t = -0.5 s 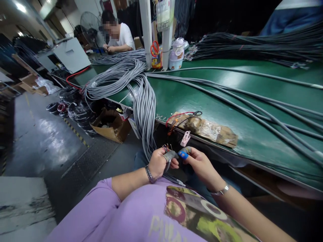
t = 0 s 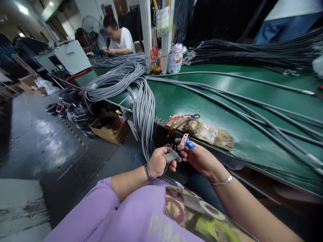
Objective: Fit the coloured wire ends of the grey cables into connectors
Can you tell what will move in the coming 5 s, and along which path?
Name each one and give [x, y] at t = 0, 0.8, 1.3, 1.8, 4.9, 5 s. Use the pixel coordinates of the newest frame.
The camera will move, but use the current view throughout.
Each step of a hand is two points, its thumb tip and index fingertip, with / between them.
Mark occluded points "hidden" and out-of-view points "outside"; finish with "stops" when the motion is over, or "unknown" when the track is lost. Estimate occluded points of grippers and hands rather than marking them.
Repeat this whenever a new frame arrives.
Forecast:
bunch of grey cables: [241, 104] [241, 104] [241, 104] [241, 104] [244, 105] [249, 104]
left hand: [179, 153]/[177, 158] [184, 152]/[181, 157] [176, 152]/[175, 153] [177, 154]/[174, 157] [180, 79]/[174, 82] [185, 81]/[179, 85]
right hand: [187, 142]/[181, 146] [192, 134]/[182, 141] [188, 136]/[182, 141] [187, 137]/[182, 139] [231, 129]/[224, 133] [232, 128]/[225, 131]

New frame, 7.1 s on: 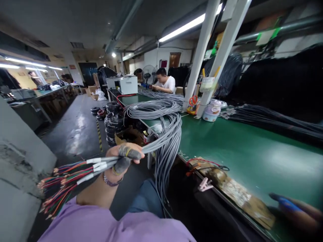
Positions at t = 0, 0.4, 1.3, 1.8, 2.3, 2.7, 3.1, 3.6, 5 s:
bunch of grey cables: [114, 161] [173, 193] [152, 185] [170, 187] [173, 188] [170, 191] [170, 189] [174, 193] [168, 182]
left hand: [128, 159]/[138, 159] [176, 204]/[172, 213] [158, 200]/[154, 201] [183, 197]/[180, 204] [189, 201]/[184, 208] [183, 208]/[172, 213] [184, 201]/[178, 203] [188, 204]/[182, 206] [184, 191]/[179, 195]

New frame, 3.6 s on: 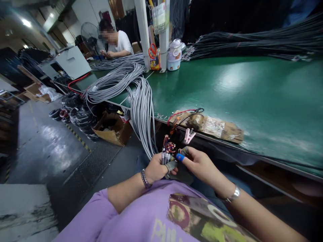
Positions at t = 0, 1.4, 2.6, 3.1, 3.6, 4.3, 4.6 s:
bunch of grey cables: [166, 159] [157, 152] [163, 144] [169, 140] [169, 141] [169, 147] [170, 146]
left hand: [180, 163]/[176, 164] [173, 153]/[170, 157] [178, 153]/[175, 155] [183, 149]/[180, 151] [185, 150]/[180, 153] [190, 148]/[184, 154] [189, 147]/[184, 154]
right hand: [178, 155]/[181, 159] [175, 154]/[177, 156] [193, 136]/[184, 142] [194, 129]/[184, 136] [200, 128]/[184, 136] [195, 129]/[184, 136] [195, 129]/[185, 134]

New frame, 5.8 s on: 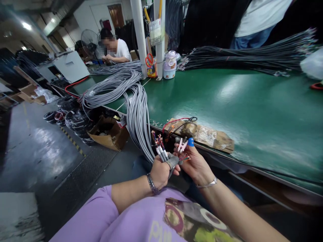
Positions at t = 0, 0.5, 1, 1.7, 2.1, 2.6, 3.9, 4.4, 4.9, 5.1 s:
bunch of grey cables: [164, 155] [162, 164] [170, 164] [165, 151] [166, 149] [163, 157] [160, 159] [159, 157] [163, 152] [164, 152]
left hand: [180, 156]/[176, 161] [178, 165]/[175, 172] [188, 173]/[181, 176] [185, 157]/[181, 160] [187, 157]/[182, 160] [181, 162]/[177, 166] [176, 163]/[172, 166] [177, 162]/[174, 166] [182, 156]/[177, 160] [184, 156]/[178, 161]
right hand: [189, 139]/[180, 144] [184, 154]/[181, 162] [181, 159]/[179, 164] [191, 140]/[181, 147] [188, 137]/[177, 145] [196, 144]/[181, 150] [174, 162]/[174, 162] [192, 144]/[187, 150] [187, 138]/[179, 146] [188, 138]/[179, 147]

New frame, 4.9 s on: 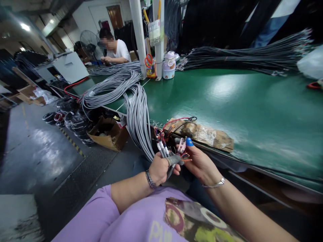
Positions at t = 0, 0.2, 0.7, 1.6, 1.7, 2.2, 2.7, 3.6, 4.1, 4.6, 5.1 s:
bunch of grey cables: [164, 152] [165, 152] [165, 163] [159, 159] [158, 159] [160, 158] [164, 152] [163, 156] [165, 156] [164, 156] [161, 155]
left hand: [182, 156]/[178, 160] [184, 156]/[179, 160] [182, 168]/[177, 172] [175, 164]/[172, 168] [175, 164]/[171, 168] [176, 162]/[172, 166] [183, 156]/[179, 159] [182, 158]/[179, 161] [182, 156]/[181, 162] [182, 157]/[178, 163] [179, 155]/[177, 161]
right hand: [187, 138]/[180, 146] [188, 137]/[179, 147] [179, 162]/[180, 167] [177, 156]/[175, 161] [182, 155]/[177, 162] [182, 158]/[180, 163] [187, 139]/[177, 145] [188, 140]/[181, 145] [190, 139]/[178, 146] [193, 138]/[180, 144] [189, 140]/[180, 146]

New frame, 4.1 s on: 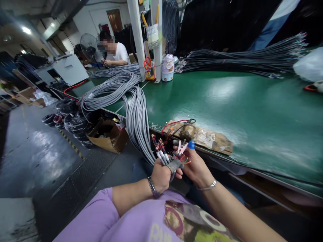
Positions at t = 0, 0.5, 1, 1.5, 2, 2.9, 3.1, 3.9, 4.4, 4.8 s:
bunch of grey cables: [164, 159] [163, 159] [159, 158] [160, 156] [158, 160] [162, 158] [163, 156] [165, 156] [162, 159] [164, 155]
left hand: [181, 159]/[180, 164] [181, 160]/[177, 166] [178, 158]/[176, 164] [178, 158]/[176, 162] [176, 162]/[173, 167] [180, 161]/[178, 165] [182, 159]/[180, 162] [182, 159]/[180, 164] [180, 161]/[176, 165] [182, 157]/[179, 161]
right hand: [189, 142]/[177, 149] [192, 141]/[179, 146] [188, 143]/[179, 148] [188, 143]/[175, 148] [188, 153]/[178, 158] [188, 143]/[180, 152] [185, 142]/[176, 152] [186, 138]/[173, 149] [185, 141]/[177, 148] unknown

